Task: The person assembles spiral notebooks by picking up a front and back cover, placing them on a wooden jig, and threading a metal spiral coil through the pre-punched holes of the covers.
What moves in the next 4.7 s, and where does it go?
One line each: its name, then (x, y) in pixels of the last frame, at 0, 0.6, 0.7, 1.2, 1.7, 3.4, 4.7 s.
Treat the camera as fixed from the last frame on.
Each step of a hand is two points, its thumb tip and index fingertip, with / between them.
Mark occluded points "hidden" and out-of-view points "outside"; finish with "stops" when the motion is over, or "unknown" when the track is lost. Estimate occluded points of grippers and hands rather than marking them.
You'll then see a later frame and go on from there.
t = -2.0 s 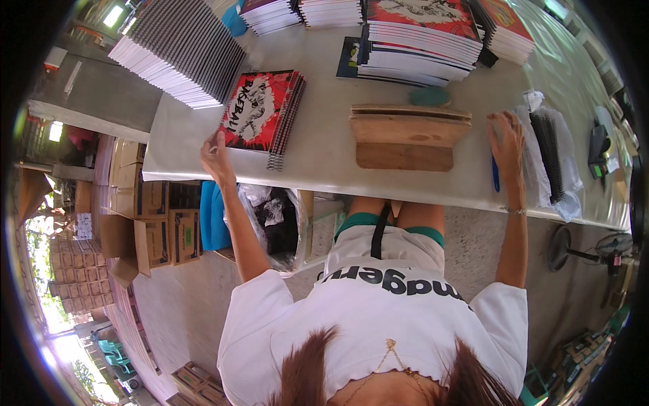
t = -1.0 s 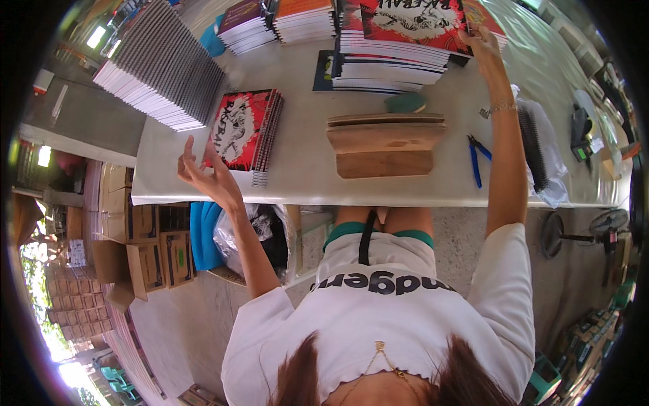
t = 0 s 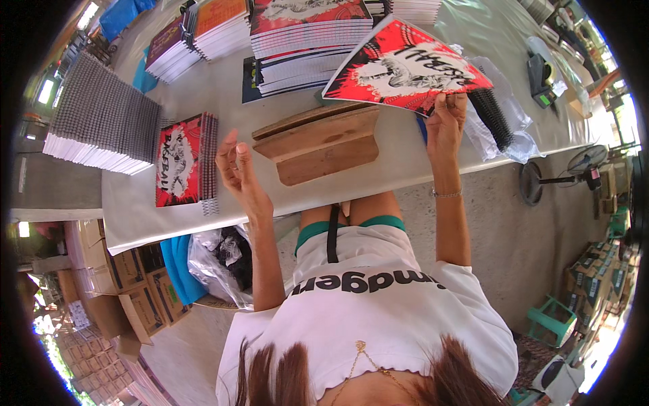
red baseball notebook: (406, 69) (299, 127) (285, 126) (283, 123) (283, 123) (275, 122) (273, 122)
wooden jig: (321, 145) (321, 145) (321, 145) (296, 153) (297, 153) (297, 153) (270, 156)
teal rubber pad: (320, 95) (320, 95) (320, 95) (320, 95) (320, 95) (320, 95) (365, 104)
black spiral coil: hidden hidden hidden hidden (487, 81) (373, 112) (395, 140)
left hand: (242, 146)/(232, 133) (270, 145)/(244, 120) (260, 145)/(233, 119) (252, 137)/(228, 113) (228, 142)/(194, 130) (346, 120)/(340, 105) (359, 140)/(352, 121)
right hand: (440, 94)/(450, 79) (391, 127)/(388, 102) (439, 93)/(434, 68) (486, 90)/(488, 89) (485, 85)/(490, 84) (371, 114)/(368, 107) (383, 104)/(360, 87)

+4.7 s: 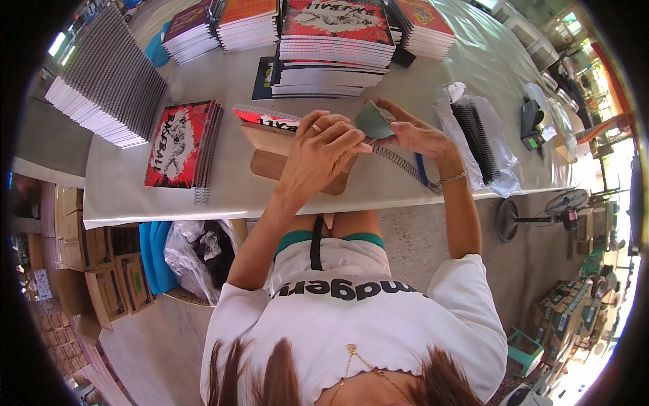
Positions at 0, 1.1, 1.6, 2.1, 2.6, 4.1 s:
red baseball notebook: (284, 123) (304, 130) (298, 132) (300, 127) (299, 124) (299, 121)
wooden jig: (276, 154) (313, 167) (309, 171) (315, 168) (314, 165) (304, 158)
teal rubber pad: (373, 122) (354, 120) (344, 150) (332, 106) (331, 108) (308, 95)
black spiral coil: (398, 159) (379, 150) (392, 170) (368, 147) (363, 143) (331, 125)
left hand: (365, 154)/(362, 135) (339, 148)/(319, 132) (338, 152)/(310, 115) (334, 139)/(301, 88) (322, 135)/(281, 83) (283, 121)/(251, 90)
right hand: (390, 125)/(369, 106) (358, 134)/(349, 122) (355, 149)/(342, 129) (331, 124)/(330, 108) (332, 127)/(324, 112) (292, 107)/(296, 97)

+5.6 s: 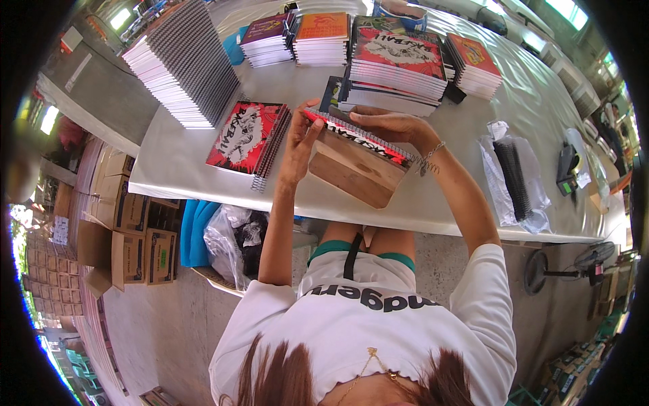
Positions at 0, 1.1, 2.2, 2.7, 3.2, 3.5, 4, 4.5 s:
red baseball notebook: (355, 138) (382, 145) (387, 149) (389, 148) (385, 149) (356, 137) (258, 112) (257, 134)
wooden jig: (355, 170) (380, 173) (396, 173) (377, 174) stops
teal rubber pad: (367, 115) (396, 131) stops
blue-handled pliers: hidden (464, 185) (342, 178) (385, 205) (463, 183) stops
black spiral coil: (373, 140) (393, 138) (396, 143) (394, 143) (394, 142) (355, 138) (295, 134) (287, 153)
left hand: (323, 121)/(318, 101) (346, 147)/(341, 138) (338, 156)/(345, 141) (342, 155)/(345, 140) (346, 156)/(347, 136) (313, 154)/(296, 130) (215, 123)/(219, 117) (217, 144)/(221, 139)
right hand: (351, 112)/(340, 122) (454, 182)/(470, 168) (338, 183)/(347, 158) (372, 183)/(371, 169) (451, 126)/(459, 110) (374, 117)/(372, 108) (282, 93)/(286, 82) (275, 128)/(297, 109)

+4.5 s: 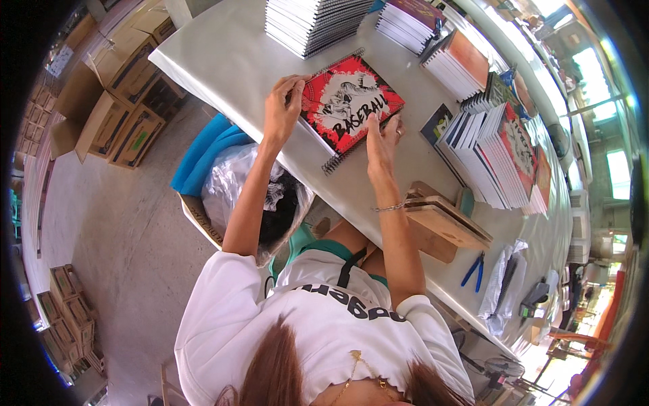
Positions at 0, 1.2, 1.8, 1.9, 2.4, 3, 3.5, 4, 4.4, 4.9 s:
red baseball notebook: (518, 146) (518, 146) (512, 142) (509, 144) (528, 232) (432, 200) (444, 196) (473, 214) (473, 214) (466, 206)
black spiral coil: (360, 140) (355, 139) (373, 134) stops
black spiral coil: hidden hidden hidden hidden hidden hidden hidden (526, 267) (494, 252) (484, 251)
left hand: (303, 81)/(308, 78) (273, 90)/(290, 83) (252, 111)/(259, 94) (252, 117)/(258, 99) (351, 141)/(349, 135) (415, 200)/(414, 159) (426, 178)/(426, 132) (440, 199)/(443, 160) (471, 246)/(482, 221) (470, 240)/(471, 224)
right hand: (372, 113)/(398, 108) (409, 99)/(410, 89) (525, 176)/(524, 176) (523, 178)/(523, 177) (511, 257)/(522, 251) (456, 245)/(468, 226) (505, 275)/(505, 275) (527, 271)/(528, 268) (491, 251)/(495, 241) (484, 248)/(484, 238)

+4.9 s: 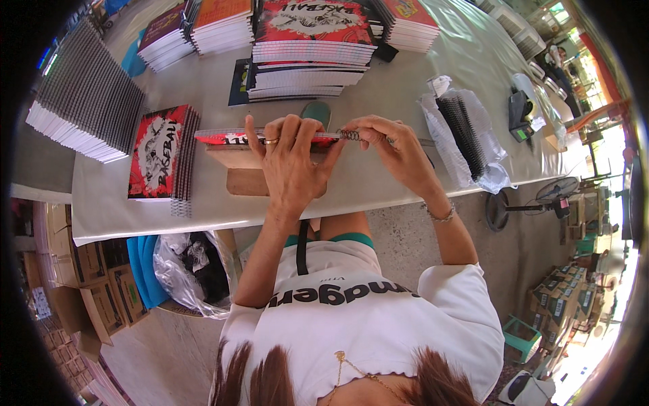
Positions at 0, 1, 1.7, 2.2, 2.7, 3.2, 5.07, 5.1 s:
red baseball notebook: (259, 138) (246, 143) (246, 143) (265, 148) (272, 148) (271, 149) (267, 133) (266, 133)
wooden jig: (249, 170) (247, 169) (245, 175) (250, 181) (283, 181) stops
teal rubber pad: (316, 113) (318, 116) (352, 125) (342, 130) (337, 146) (319, 136) (306, 132) (306, 146)
black spiral coil: (365, 137) (369, 171) (370, 157) (367, 159) (364, 167) (354, 159) (276, 116) (274, 116)
left hand: (339, 143)/(317, 131) (338, 163)/(336, 145) (340, 158)/(331, 142) (321, 155)/(295, 140) (315, 157)/(292, 140) (315, 150)/(288, 126) (283, 125)/(254, 105) (284, 124)/(254, 104)
right hand: (361, 135)/(351, 126) (327, 126)/(322, 108) (371, 117)/(336, 113) (357, 156)/(336, 132) (339, 149)/(323, 130) (332, 138)/(315, 126) (317, 162)/(298, 126) (319, 165)/(300, 130)

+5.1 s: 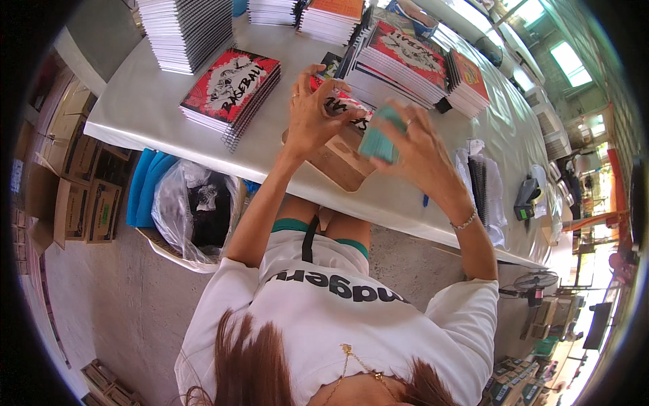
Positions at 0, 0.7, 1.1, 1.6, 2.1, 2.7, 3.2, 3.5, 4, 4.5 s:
red baseball notebook: (353, 112) (359, 122) (363, 121) (358, 119) (359, 119) (355, 118) (344, 109) (359, 121) stops
teal rubber pad: (381, 135) (390, 109) (402, 101) (388, 107) (385, 101) (386, 85) (361, 136) (385, 106) (379, 104) (370, 109)
black spiral coil: (360, 105) (402, 143) (401, 138) (394, 133) (395, 136) (376, 119) (348, 101) (384, 129) (389, 130) (383, 131)
left hand: (360, 116)/(345, 89) (359, 120)/(344, 93) (362, 118)/(347, 91) (355, 113)/(341, 78) (354, 115)/(335, 87) (348, 109)/(334, 84) (345, 104)/(333, 83) (346, 109)/(332, 87) (343, 108)/(332, 87) (337, 105)/(330, 87)
right hand: (378, 157)/(379, 122) (392, 114)/(397, 109) (410, 93)/(392, 98) (381, 111)/(377, 108) (382, 91)/(372, 94) (369, 106)/(382, 74) (364, 154)/(362, 119) (393, 96)/(378, 92) (371, 109)/(370, 101) (383, 113)/(364, 118)

